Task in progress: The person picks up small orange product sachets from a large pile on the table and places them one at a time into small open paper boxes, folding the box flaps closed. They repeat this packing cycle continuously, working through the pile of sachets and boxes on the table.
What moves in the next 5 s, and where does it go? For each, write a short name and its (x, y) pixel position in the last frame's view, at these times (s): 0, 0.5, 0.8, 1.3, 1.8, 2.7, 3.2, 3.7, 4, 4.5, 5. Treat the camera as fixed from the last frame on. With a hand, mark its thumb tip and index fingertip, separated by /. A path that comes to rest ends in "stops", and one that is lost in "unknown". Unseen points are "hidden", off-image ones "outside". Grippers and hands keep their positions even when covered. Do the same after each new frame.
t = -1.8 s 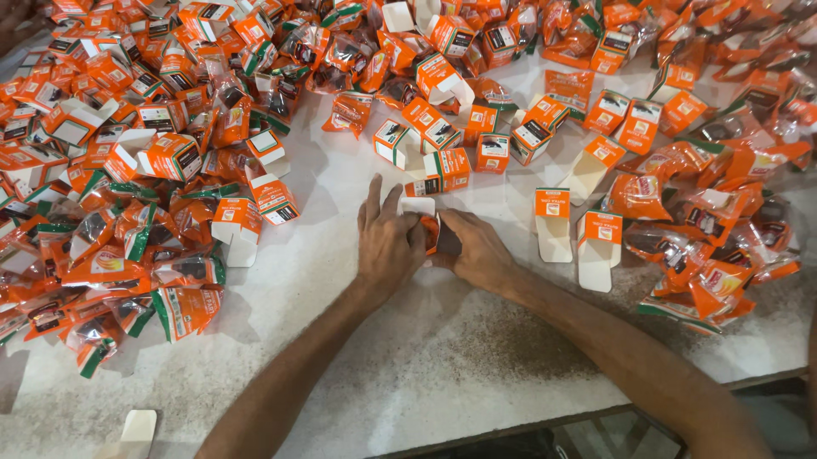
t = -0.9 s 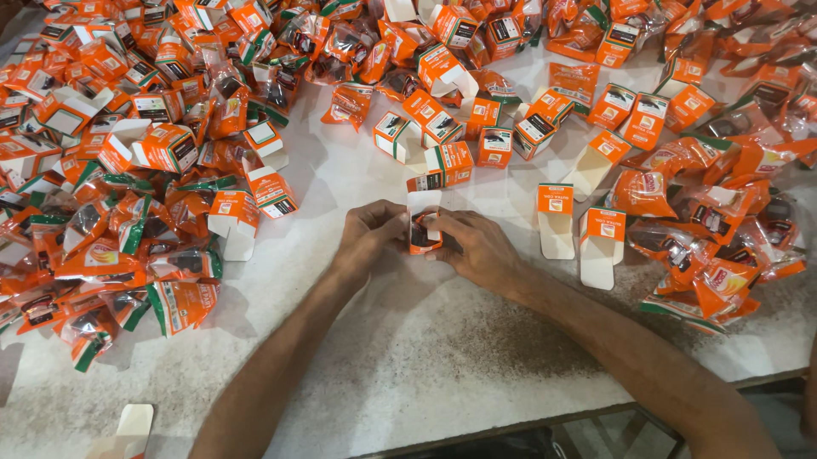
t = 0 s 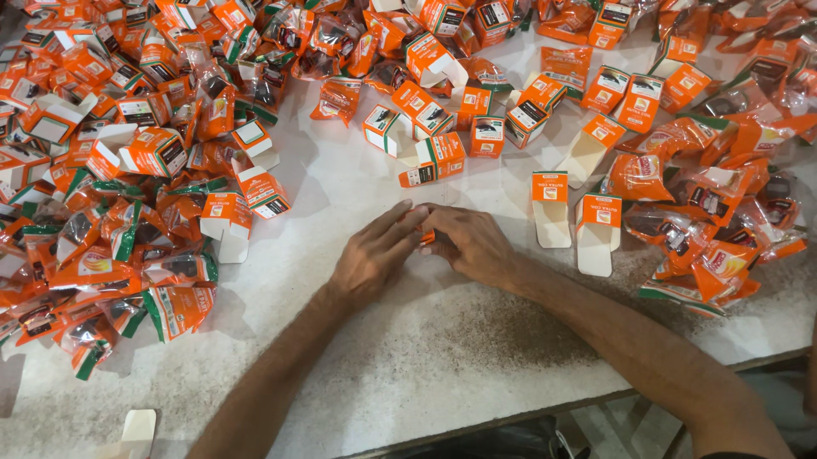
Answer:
small orange paper box: (428, 235) (531, 161) (605, 109) stops
small orange paper box: (550, 199) (526, 193) (511, 189) (430, 226) (436, 209) (421, 224) (415, 227) (416, 235) (419, 233) (428, 234) (432, 213)
orange and clear sachet: (337, 99) (337, 99) (337, 99) (343, 147) (350, 213) (419, 224) (410, 222) (416, 240) hidden hidden hidden
left hand: (404, 255)/(417, 236) (394, 228)/(394, 213) (387, 205)/(384, 185) (359, 120)/(346, 100) (366, 224)/(340, 223) (424, 237)/(417, 227) (416, 222)/(412, 217) (403, 216)/(405, 223) (410, 230)/(416, 209) (420, 252)/(418, 239) (398, 235)/(404, 206)
right hand: (423, 251)/(425, 225) (531, 175)/(527, 127) (495, 219)/(503, 169) (445, 233)/(427, 200) (425, 241)/(439, 195) (422, 263)/(419, 206) (423, 259)/(427, 203) (424, 259)/(417, 214) (425, 259)/(426, 222) (424, 259)/(438, 219) (444, 229)/(447, 194)

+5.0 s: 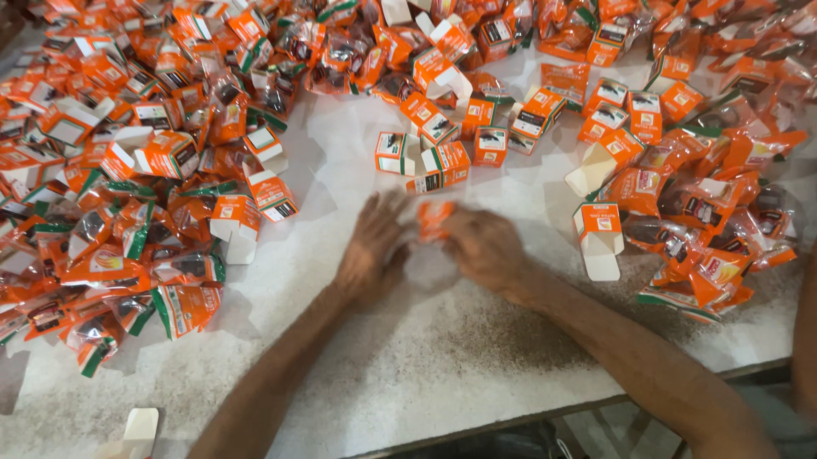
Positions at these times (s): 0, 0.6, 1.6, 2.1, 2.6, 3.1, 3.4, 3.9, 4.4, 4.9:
small orange paper box: (435, 221) (574, 166) stops
small orange paper box: (394, 153) (433, 211) (423, 238) (422, 235) (418, 232) (410, 229) (411, 234) (422, 241) (425, 243) (486, 202)
orange and clear sachet: (186, 309) (186, 309) (374, 253) (416, 229) (425, 236) (413, 227) (409, 233) hidden hidden hidden
left hand: (402, 241)/(409, 212) (415, 259)/(408, 223) (340, 269)/(367, 242) (412, 253)/(411, 220) (420, 235)/(419, 228) (409, 217)/(401, 220) (390, 231)/(400, 226) (420, 258)/(420, 232) (411, 264)/(419, 249) (403, 252)/(402, 225)
right hand: (447, 236)/(450, 202) (431, 243)/(431, 205) (421, 266)/(428, 214) (422, 270)/(419, 219) (421, 267)/(421, 215) (425, 260)/(425, 216) (427, 260)/(420, 230) (429, 257)/(436, 221) (427, 261)/(431, 220) (489, 176)/(469, 136)

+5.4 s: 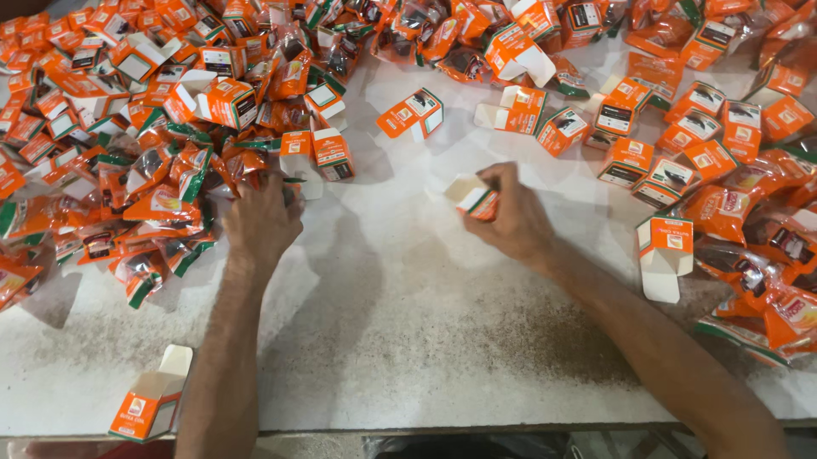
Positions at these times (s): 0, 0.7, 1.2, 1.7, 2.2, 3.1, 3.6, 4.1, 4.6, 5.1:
small orange paper box: (476, 199) (467, 235) (467, 221) (460, 223) (452, 222) (467, 230) (465, 228) (587, 145) stops
small orange paper box: (411, 116) (411, 116) (411, 116) (411, 116) (411, 116) (411, 116) (411, 116) (411, 116) (490, 197) (473, 210)
orange and clear sachet: (274, 189) (474, 230) (475, 226) (466, 226) hidden hidden hidden hidden hidden hidden
orange and clear sachet: (253, 164) (253, 164) (253, 164) (253, 164) (253, 164) (253, 164) (253, 164) (253, 164) (253, 164) (302, 158)
left hand: (298, 200)/(272, 179) (453, 258)/(463, 243) (466, 227)/(466, 216) (456, 215)/(452, 210) (456, 214)/(449, 209) (463, 249)/(467, 216) (461, 260)/(466, 232) (412, 165)/(393, 117) (397, 181)/(389, 154) (325, 181)/(300, 155)
right hand: (462, 216)/(485, 166) (459, 250)/(472, 211) (463, 252)/(475, 213) (459, 254)/(475, 212) (468, 252)/(465, 203) (472, 252)/(479, 208) (468, 251)/(472, 203) (489, 207)/(511, 154) (480, 224)/(493, 170) (463, 235)/(473, 184)

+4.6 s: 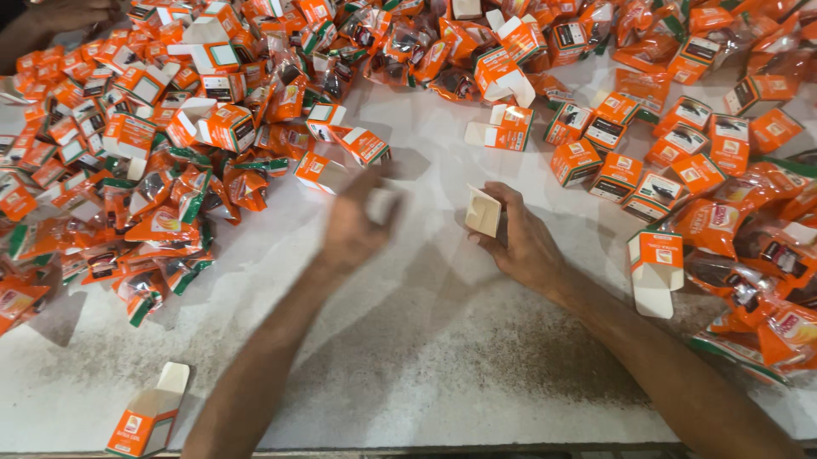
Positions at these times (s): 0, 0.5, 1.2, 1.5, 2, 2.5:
small orange paper box: (484, 213) (468, 226) (460, 229) (457, 226) (452, 226) (449, 224)
orange and clear sachet: (248, 185) (299, 179) (476, 236) (469, 228) (454, 230) (450, 227)
left hand: (392, 199)/(384, 173) (324, 199)/(299, 174) (457, 249)/(464, 223) (456, 237)/(460, 214) (448, 212)/(448, 212) (446, 216)/(445, 215)
right hand: (474, 239)/(486, 187) (458, 250)/(467, 201) (458, 263)/(462, 220) (458, 261)/(462, 215) stops

